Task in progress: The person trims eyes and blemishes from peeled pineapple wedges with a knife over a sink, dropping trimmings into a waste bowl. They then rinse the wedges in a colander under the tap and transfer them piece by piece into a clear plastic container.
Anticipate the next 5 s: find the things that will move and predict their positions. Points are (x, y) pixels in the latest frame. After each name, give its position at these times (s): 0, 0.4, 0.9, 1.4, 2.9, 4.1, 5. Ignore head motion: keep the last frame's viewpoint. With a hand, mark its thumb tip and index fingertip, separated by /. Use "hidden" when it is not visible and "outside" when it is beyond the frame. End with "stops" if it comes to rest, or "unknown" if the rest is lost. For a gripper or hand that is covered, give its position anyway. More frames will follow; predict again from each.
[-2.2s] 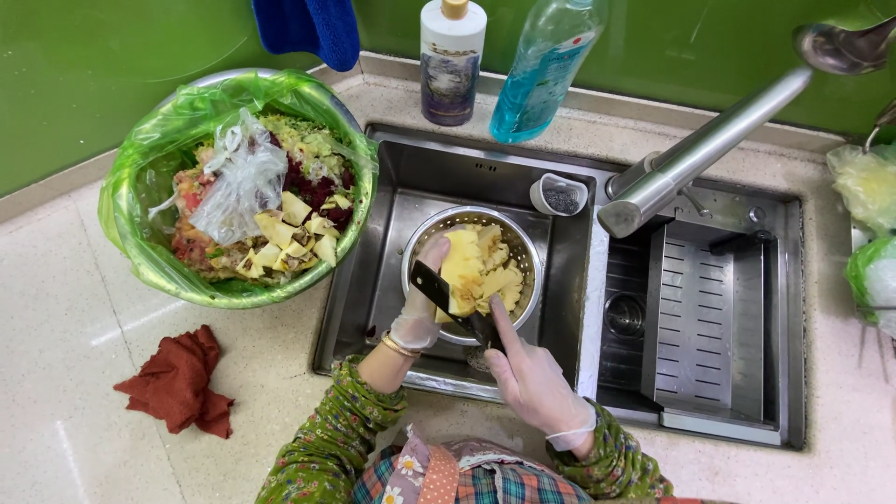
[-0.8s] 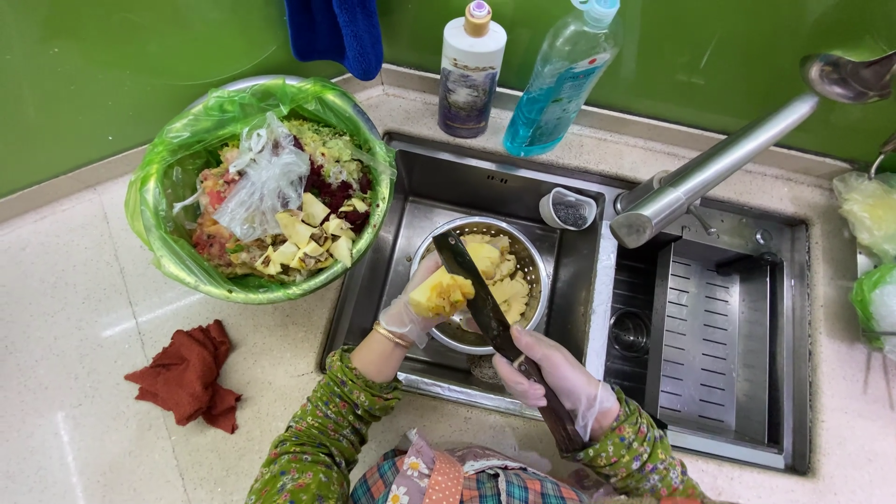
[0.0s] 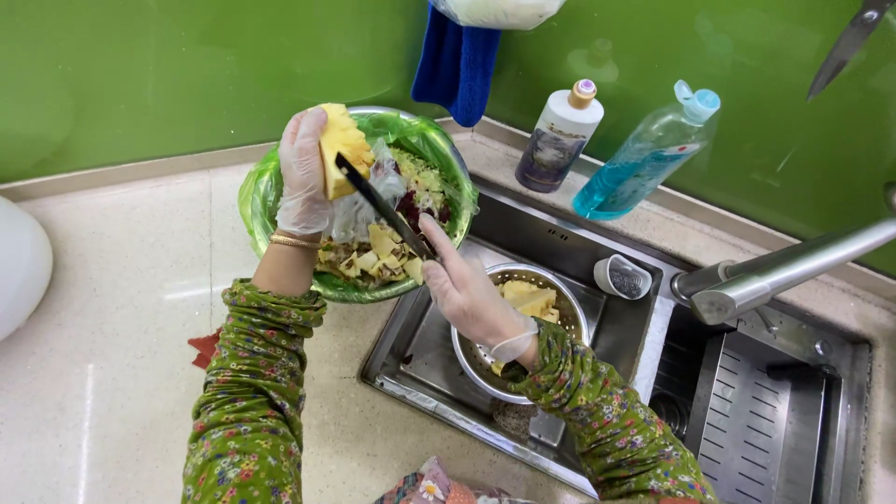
black-bladed kitchen knife: (396, 221) (393, 222) (409, 221) (391, 286) (419, 230) (531, 389) (520, 358)
peeled pineapple wedge: (343, 147) (370, 181) (337, 204) (356, 199) (600, 438) (513, 308) (505, 354)
left hand: (316, 110)/(325, 109) (343, 141)/(364, 141) (314, 163)/(344, 162) (325, 167)/(353, 159) (563, 376)/(627, 355) (485, 274)/(516, 271) (506, 317)/(524, 344)
right hand: (431, 267)/(428, 224) (424, 265)/(438, 206) (425, 227)/(412, 194) (415, 321)/(425, 249) (439, 259)/(432, 224) (556, 445)/(569, 387) (536, 380)/(549, 351)

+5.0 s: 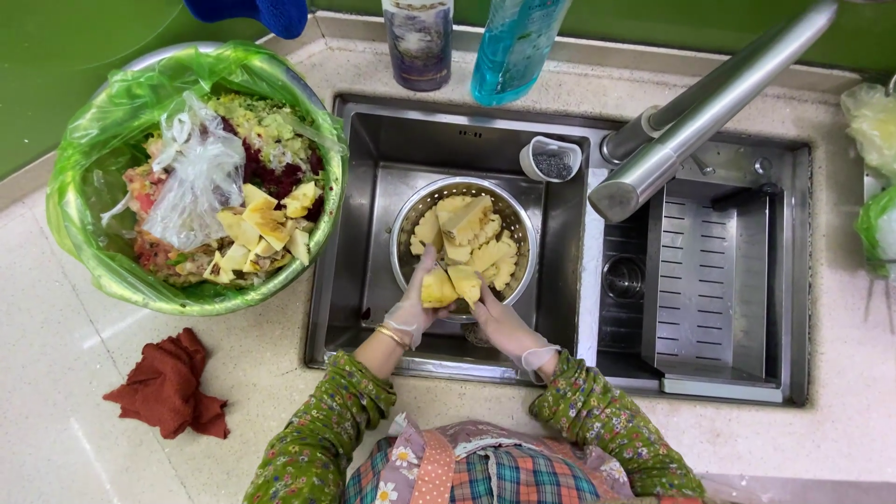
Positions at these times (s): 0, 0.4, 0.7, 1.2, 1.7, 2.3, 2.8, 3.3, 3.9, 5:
black-bladed kitchen knife: (455, 286) (507, 290) (534, 276) (531, 260) (456, 290) (447, 290) (430, 290) (415, 336) (313, 292) (423, 332)
peeled pineapple wedge: hidden hidden hidden (456, 223) (400, 243) (426, 293) (390, 257) (389, 258) (340, 281) (421, 263)
left hand: (425, 251)/(458, 267) (455, 250)/(434, 243) (485, 238)/(465, 198) (450, 199)/(485, 214) (373, 233)/(396, 197) (416, 259)/(442, 253) (422, 265)/(385, 224) (423, 263)/(362, 250) (373, 285)/(325, 258) (381, 221)/(401, 218)
right hand: (476, 301)/(482, 267) (506, 287)/(492, 280) (538, 270)/(528, 287) (535, 259)/(514, 267) (487, 329)/(491, 262) (484, 316)/(489, 251) (467, 337)/(469, 265) (462, 374)/(460, 297) (388, 319)/(372, 238) (458, 350)/(463, 285)

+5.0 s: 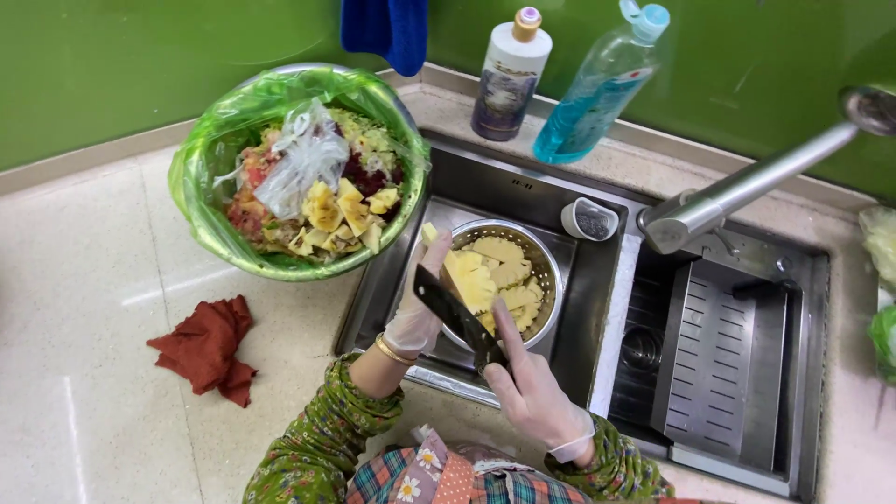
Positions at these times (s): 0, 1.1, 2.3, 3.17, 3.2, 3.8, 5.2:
black-bladed kitchen knife: (470, 329) (317, 273) (650, 292) (694, 307) stops
steel colander: (496, 284) (496, 284) (496, 284) (496, 284) (496, 284) (496, 284) (560, 288)
peeled pineapple wedge: (465, 277) (301, 235) hidden hidden hidden hidden hidden
left hand: (440, 232)/(454, 235) (275, 235)/(270, 221) (521, 284)/(492, 254) (569, 324)/(564, 306) (574, 329)/(570, 310) (524, 215)/(535, 220) (490, 253)/(483, 255)
right hand: (490, 358)/(508, 299) (370, 298)/(369, 231) (638, 313)/(671, 272) (593, 252)/(551, 247) (594, 250)/(550, 242) (539, 244)/(523, 239) (639, 302)/(641, 301)

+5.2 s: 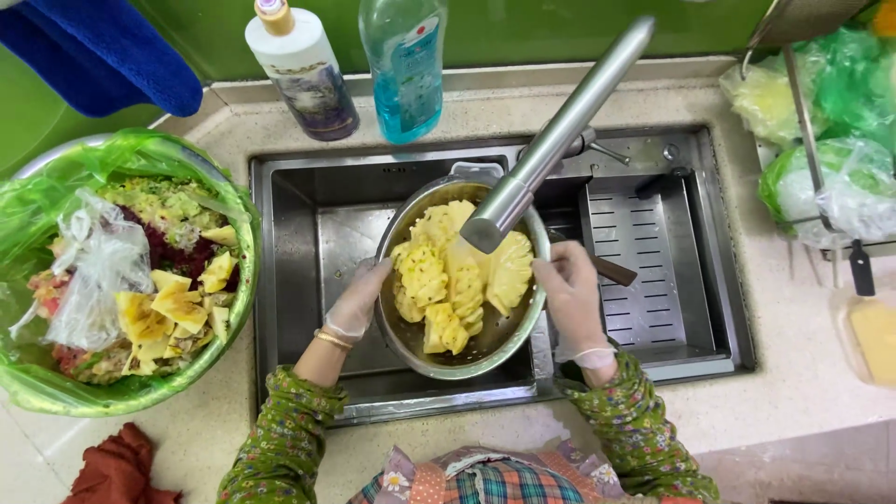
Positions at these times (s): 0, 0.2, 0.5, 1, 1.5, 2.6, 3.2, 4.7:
steel colander: (462, 277) (492, 280) (465, 282) (467, 265) (447, 287) (520, 270) (388, 225) (450, 284)
left hand: (389, 264)/(387, 265) (406, 250)/(406, 239) (404, 263)/(406, 235) (330, 261)/(340, 257) (341, 270)/(348, 273) (430, 252)/(433, 245) (290, 273)/(272, 255) (382, 334)/(380, 320)
right hand: (537, 263)/(540, 260) (589, 273)/(589, 268) (542, 287)/(535, 285) (602, 258)/(592, 254) (555, 259)/(544, 268) (627, 272)/(612, 277) (522, 173)/(515, 187) (622, 172)/(646, 140)

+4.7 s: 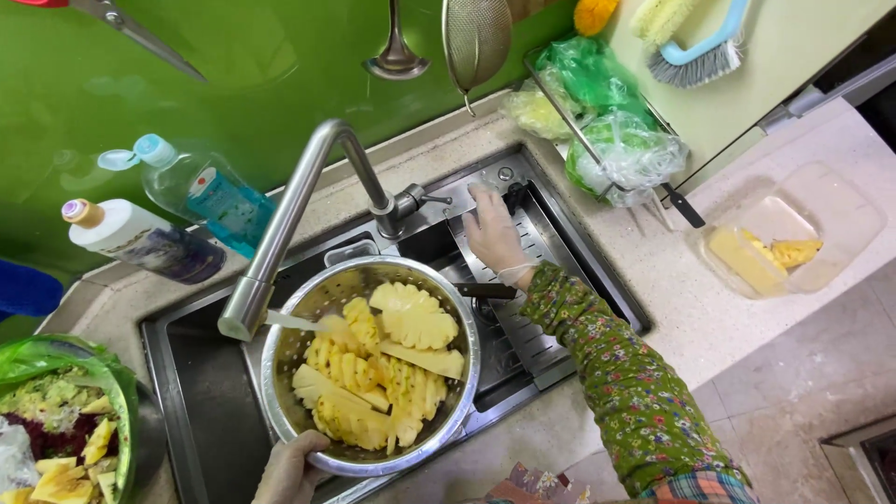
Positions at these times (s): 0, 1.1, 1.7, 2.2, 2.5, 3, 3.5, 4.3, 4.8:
steel colander: (370, 364) (470, 335) stops
clear plastic container: (787, 231) (747, 247) (325, 378) (336, 359) (350, 368) (333, 370) (292, 370) (324, 321) (337, 329)
long grooved pineapple wedge: (745, 258) (704, 273) (341, 409) (343, 385) (328, 315) (408, 279) (466, 291) stops
small pineapple chunk: (795, 252) (776, 245) (292, 388) (300, 360) (310, 361) (323, 361) (254, 385) (299, 411) hidden
thin pineapple wedge: (423, 360) (503, 363) stops
left hand: (322, 437)/(323, 423) (344, 312)/(317, 282) (302, 412)/(288, 369) (321, 377)/(287, 344) (324, 384)/(304, 354) (297, 401)/(334, 360) (285, 410)/(275, 359) (332, 370)/(287, 295) unknown
right hand: (467, 215)/(473, 185) (669, 298)/(654, 291) (386, 486)/(372, 500) (358, 397)/(353, 356) (334, 346)/(340, 291) (408, 297)/(417, 255) (325, 369)/(308, 324) (326, 373)/(308, 386) (432, 345)/(446, 323)

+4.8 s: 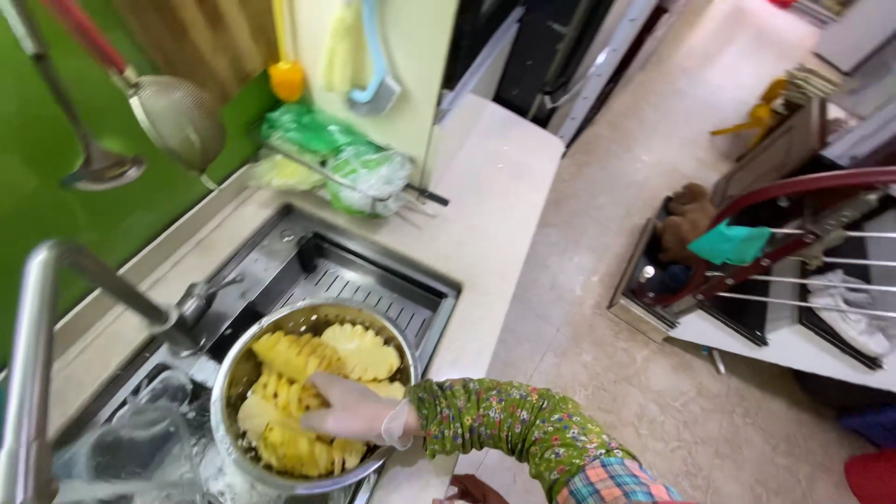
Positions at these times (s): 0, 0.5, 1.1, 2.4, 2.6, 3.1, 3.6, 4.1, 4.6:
clear plastic container: (184, 478) (202, 478) outside outside outside outside outside outside outside
scalloped pineapple wedge: hidden hidden hidden (364, 344) (364, 334) (399, 336) (370, 421) outside outside
thin pineapple wedge: (384, 387) (384, 387) (384, 387) (384, 387) (384, 387) (384, 387) (384, 387) (384, 387) (363, 390)
right hand: (301, 422)/(307, 392) (152, 426)/(142, 417) (159, 431)/(153, 443) (392, 359)/(357, 324) (395, 364)/(356, 330) (413, 337)/(378, 322) (378, 423)/(345, 394) outside (373, 390)/(365, 362)

